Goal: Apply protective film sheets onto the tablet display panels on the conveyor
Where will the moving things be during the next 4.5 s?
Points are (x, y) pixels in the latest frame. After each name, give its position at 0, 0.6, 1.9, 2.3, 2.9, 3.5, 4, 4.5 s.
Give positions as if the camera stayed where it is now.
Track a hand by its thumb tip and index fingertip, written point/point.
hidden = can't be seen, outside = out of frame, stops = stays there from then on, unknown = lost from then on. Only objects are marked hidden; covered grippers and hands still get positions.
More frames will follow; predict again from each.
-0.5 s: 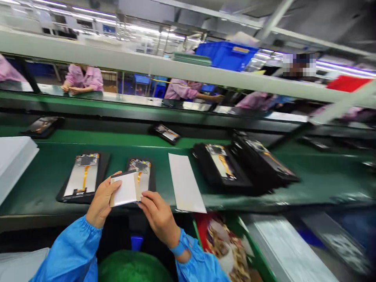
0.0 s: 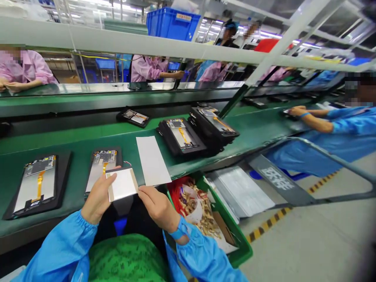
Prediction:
flat silver battery: (122, 184) (133, 192) (151, 199) (111, 198) (93, 189) (109, 179) stops
left hand: (120, 176)/(119, 167) (132, 181)/(135, 176) (141, 180)/(153, 179) (96, 196)/(99, 184) (78, 179)/(79, 171) (98, 172)/(96, 167) (95, 173)/(97, 166) (95, 173)/(96, 165)
right hand: (143, 198)/(135, 192) (179, 172)/(176, 170) (163, 213)/(166, 193) (114, 197)/(109, 184) (107, 160)/(108, 163) (111, 184)/(107, 177) stops

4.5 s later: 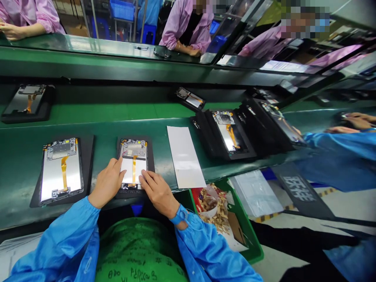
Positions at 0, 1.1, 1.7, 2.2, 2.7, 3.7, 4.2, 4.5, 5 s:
flat silver battery: (133, 170) (132, 171) (128, 94) (137, 97) stops
tablet display panel on black foam pad: (133, 164) (134, 166) (128, 92) (137, 95) stops
tablet display panel on black foam pad: (27, 100) (27, 100) (27, 100) (88, 133) (143, 163) (138, 169) stops
left hand: (123, 169)/(123, 158) (122, 173)/(118, 163) (116, 88)/(109, 86) unknown
right hand: (145, 186)/(139, 178) (153, 185)/(152, 172) unknown

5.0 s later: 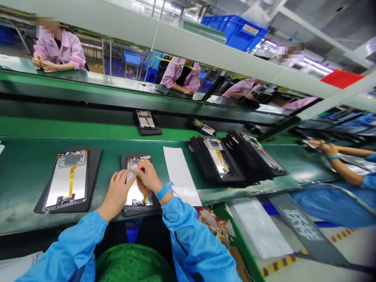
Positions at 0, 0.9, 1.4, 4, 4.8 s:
left hand: (125, 185)/(134, 177) (130, 181)/(137, 173) (132, 182)/(136, 175) outside outside

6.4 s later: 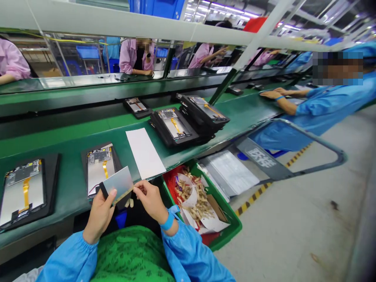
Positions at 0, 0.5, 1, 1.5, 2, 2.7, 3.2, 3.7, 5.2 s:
flat silver battery: (117, 186) (131, 172) (120, 193) (76, 204) (99, 174) (101, 171) (101, 171) (101, 172) (92, 115)
tablet display panel on black foam pad: (101, 168) (101, 168) (101, 168) (101, 168) (101, 168) (101, 168) (101, 168) (101, 168) (91, 113)
left hand: (116, 188)/(115, 177) (131, 173)/(127, 165) (111, 191)/(113, 179) (71, 200)/(64, 189) (96, 171)/(90, 164) (94, 172)/(92, 161) (94, 172)/(94, 162) (94, 173)/(94, 163) (87, 112)/(79, 112)
right hand: (136, 188)/(135, 189) (194, 200)/(192, 201) (131, 207)/(120, 199) (107, 169)/(102, 170) (112, 158)/(108, 156) (115, 180)/(111, 174) (115, 181)/(112, 174) (115, 181)/(112, 175) (179, 146)/(178, 133)

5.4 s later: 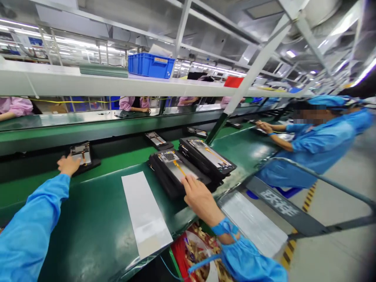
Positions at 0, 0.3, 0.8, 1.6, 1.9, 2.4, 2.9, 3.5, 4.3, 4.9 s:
tablet display panel on black foam pad: (177, 167) (169, 161) (80, 241) stops
white film backing sheet: (145, 212) (145, 212) (145, 212) (141, 206) (140, 206) (142, 212) (137, 210) stops
left hand: (85, 155)/(81, 157) (108, 192)/(111, 184) (64, 242)/(63, 221) (140, 274)/(149, 254) (138, 273)/(149, 254) outside/(126, 263) (54, 256)/(70, 235) (63, 249)/(76, 228) (70, 242)/(78, 230) (75, 231)/(78, 226)
right hand: (190, 191)/(182, 179) (178, 187)/(175, 175) outside (158, 243)/(151, 238) (155, 242)/(152, 244) (111, 227)/(112, 228) (77, 219)/(77, 223) (82, 216)/(80, 219) (84, 223)/(78, 217) (83, 200)/(86, 202)

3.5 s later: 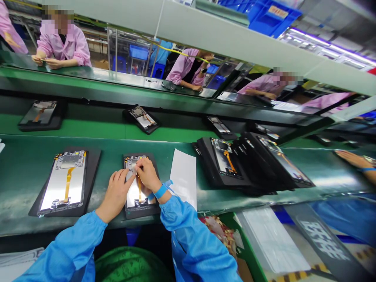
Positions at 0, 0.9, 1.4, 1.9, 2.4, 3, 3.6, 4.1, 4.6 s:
flat silver battery: hidden hidden hidden outside (13, 200) (148, 226) (158, 228) (169, 236) (186, 258)
left hand: (127, 184)/(135, 175) (131, 182)/(136, 177) (135, 177)/(135, 174) outside outside (146, 206)/(148, 204) (153, 206)/(158, 198) (166, 211)/(170, 208) (177, 218)/(191, 228)
right hand: (137, 168)/(136, 170) (139, 173)/(136, 168) (138, 156)/(138, 158) unknown

